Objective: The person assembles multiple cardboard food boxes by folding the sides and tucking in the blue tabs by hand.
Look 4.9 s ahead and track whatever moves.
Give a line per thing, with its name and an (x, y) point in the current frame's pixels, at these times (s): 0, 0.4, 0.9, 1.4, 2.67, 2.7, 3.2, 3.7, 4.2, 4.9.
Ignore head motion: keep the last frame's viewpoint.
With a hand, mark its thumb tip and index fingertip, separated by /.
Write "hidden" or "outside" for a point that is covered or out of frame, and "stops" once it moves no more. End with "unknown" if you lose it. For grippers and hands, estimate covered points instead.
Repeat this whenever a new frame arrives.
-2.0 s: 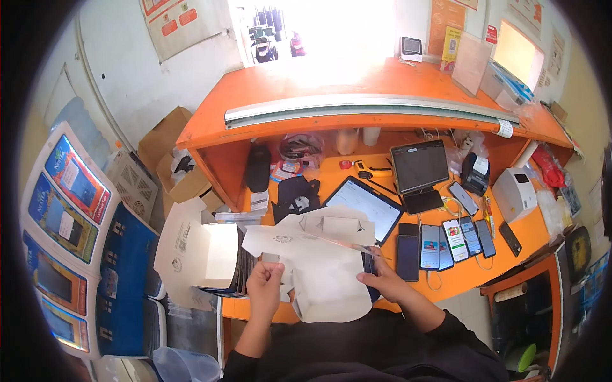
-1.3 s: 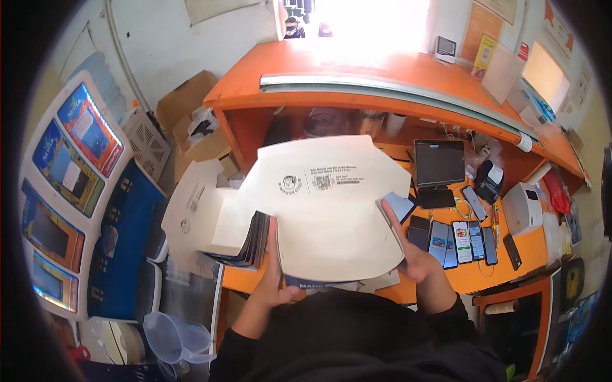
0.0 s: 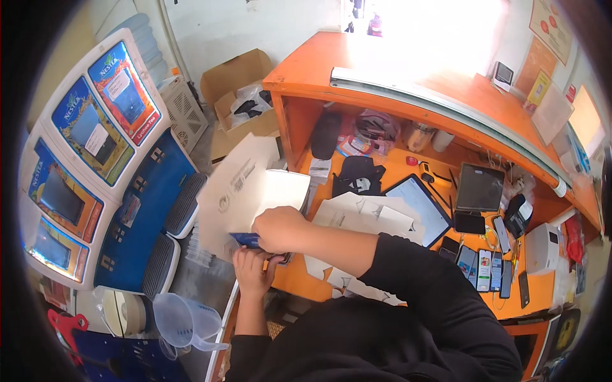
white and blue cardboard food box: (363, 224) (363, 224) (363, 224) (362, 242) (375, 231) (369, 232) (356, 232) (382, 237) (374, 239) (362, 258)
left hand: (280, 260)/(268, 255) (272, 258)/(269, 254) (294, 266)/(289, 265) (369, 280)/(372, 266) (364, 250)/(371, 243) (362, 241)/(371, 234) (375, 252)/(387, 248) (366, 260)/(370, 259) (380, 282)/(373, 267) (348, 247)/(342, 230)
right hand: (263, 238)/(264, 234) (254, 260)/(264, 252) (364, 299)/(364, 279) (376, 275)/(379, 276) (427, 270)/(427, 248) (406, 284)/(407, 262) (390, 278)/(394, 255) (414, 246)/(422, 223) (392, 272)/(395, 269) (396, 273)/(411, 244)

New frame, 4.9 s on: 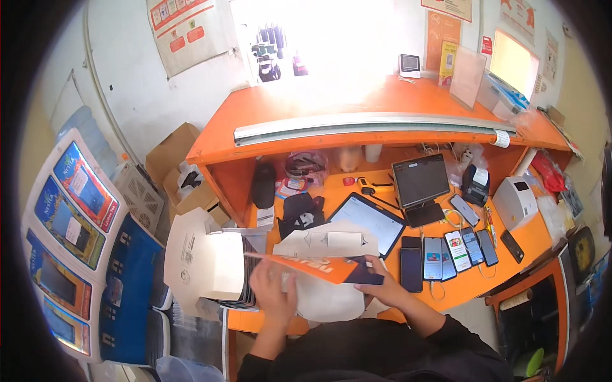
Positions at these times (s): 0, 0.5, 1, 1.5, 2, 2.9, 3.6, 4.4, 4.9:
white and blue cardboard food box: (325, 285) (342, 290) (342, 268) (307, 262) (252, 225) (218, 255) stops
white and blue cardboard food box: (325, 243) (325, 243) (325, 243) (325, 243) (325, 243) (325, 243) (325, 243) (335, 271) (339, 260)
left hand: (299, 278)/(286, 264) (305, 287)/(303, 291) (323, 316)/(294, 273) (309, 320)/(253, 275) (257, 294)/(234, 278) (244, 302)/(236, 300) (243, 300)/(229, 299) (333, 301)/(330, 295) (323, 282)/(324, 284)
right hand: (355, 287)/(362, 257) (364, 288)/(370, 261) (380, 252)/(372, 252) (351, 256)/(344, 227) (254, 280)/(247, 269) (233, 297)/(235, 291) (339, 321)/(335, 304) (356, 293)/(358, 293) (340, 295)/(340, 288)

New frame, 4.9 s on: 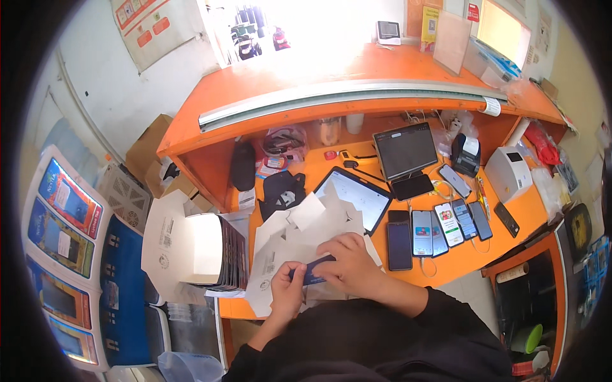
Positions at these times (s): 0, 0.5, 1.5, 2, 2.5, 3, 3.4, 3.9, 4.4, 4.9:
white and blue cardboard food box: (314, 244) (319, 234) (288, 243) (291, 243) (288, 243) (294, 255) (286, 247) (286, 239) (320, 257) (304, 250)
left hand: (303, 266)/(304, 268) (300, 273)/(301, 274) (302, 251)/(313, 256) (306, 253)/(314, 254) (303, 253)/(311, 255) (315, 258)/(324, 261) (307, 254)/(316, 257) (320, 263)/(332, 259) (316, 278)/(320, 278) (331, 276)/(326, 262)
right hand: (320, 279)/(319, 272) (361, 211)/(386, 181) (326, 266)/(323, 242) (322, 275)/(314, 255) (326, 277)/(321, 258) (336, 259)/(332, 245) (330, 277)/(322, 259) (326, 269)/(326, 239) (340, 260)/(336, 251) (326, 266)/(340, 243)

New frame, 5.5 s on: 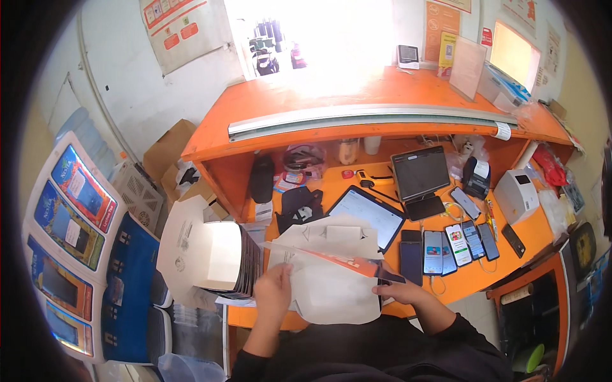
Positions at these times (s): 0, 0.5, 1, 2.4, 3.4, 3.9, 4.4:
white and blue cardboard food box: (333, 285) (346, 270) (323, 258) (199, 239) (210, 249) stops
white and blue cardboard food box: (330, 239) (330, 239) (330, 239) (330, 239) (330, 239) (330, 239) (325, 260)
left hand: (287, 267)/(287, 269) (313, 304)/(298, 267) (316, 305)/(275, 264) (239, 293)/(227, 285) (237, 290)/(230, 291) (253, 297)/(245, 297) (324, 301)/(317, 279)
right hand: (373, 290)/(369, 265) (383, 272)/(376, 265) (351, 289)/(365, 236) (200, 283)/(201, 276) (261, 286)/(255, 263) (348, 314)/(338, 297) (347, 288)/(348, 286)

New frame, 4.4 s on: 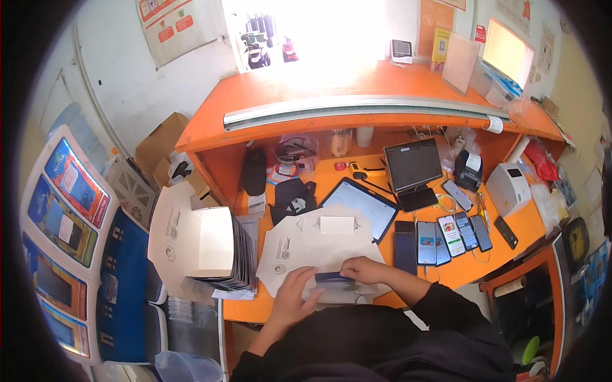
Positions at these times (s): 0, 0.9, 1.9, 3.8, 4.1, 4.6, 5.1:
white and blue cardboard food box: (320, 250) (315, 262) (320, 255) (330, 276) (337, 288) (314, 245) (263, 222)
left hand: (321, 291)/(313, 269) (319, 271)/(322, 274) (315, 256)/(325, 255) (280, 259)/(277, 252) (300, 289)/(297, 290) (315, 300)/(259, 241) (303, 274)/(228, 251)
right hand: (342, 279)/(343, 278) (335, 283)/(333, 278) (344, 278)/(335, 260) (371, 291)/(366, 250) (365, 293)/(362, 265) (376, 255)/(363, 213) (285, 286)/(265, 247)

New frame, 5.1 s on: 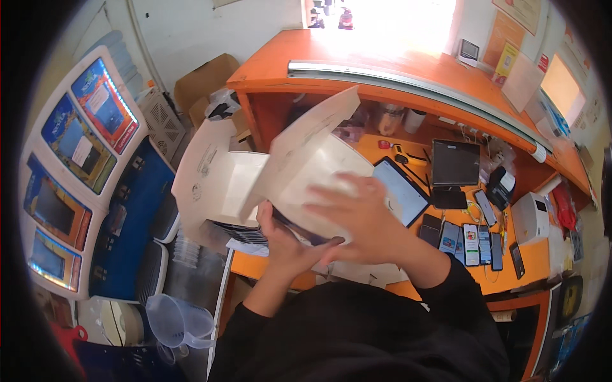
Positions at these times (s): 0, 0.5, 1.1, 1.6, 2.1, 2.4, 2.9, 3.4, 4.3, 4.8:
white and blue cardboard food box: (316, 177) (215, 176) (239, 179) (233, 182) stops
white and blue cardboard food box: (356, 211) (356, 211) (356, 211) (356, 211) (356, 211) (356, 211) (366, 220) (396, 209) (406, 195) (396, 179)
left hand: (336, 242)/(267, 199) (249, 236)/(243, 224) (251, 234)/(247, 229) (250, 231)/(244, 231) (289, 244)/(281, 240) (341, 273)/(345, 253) (359, 251)/(357, 251) (355, 227)/(358, 230) (346, 205)/(360, 205) (368, 229)/(377, 229)
right hand: (321, 250)/(313, 204) (204, 234)/(205, 222) (237, 223)/(244, 219) (248, 182)/(251, 165) (353, 286)/(350, 265) (355, 278)/(352, 261) (365, 256)/(366, 252) (390, 238)/(400, 230) (379, 273)/(376, 241) (385, 238)/(388, 212)

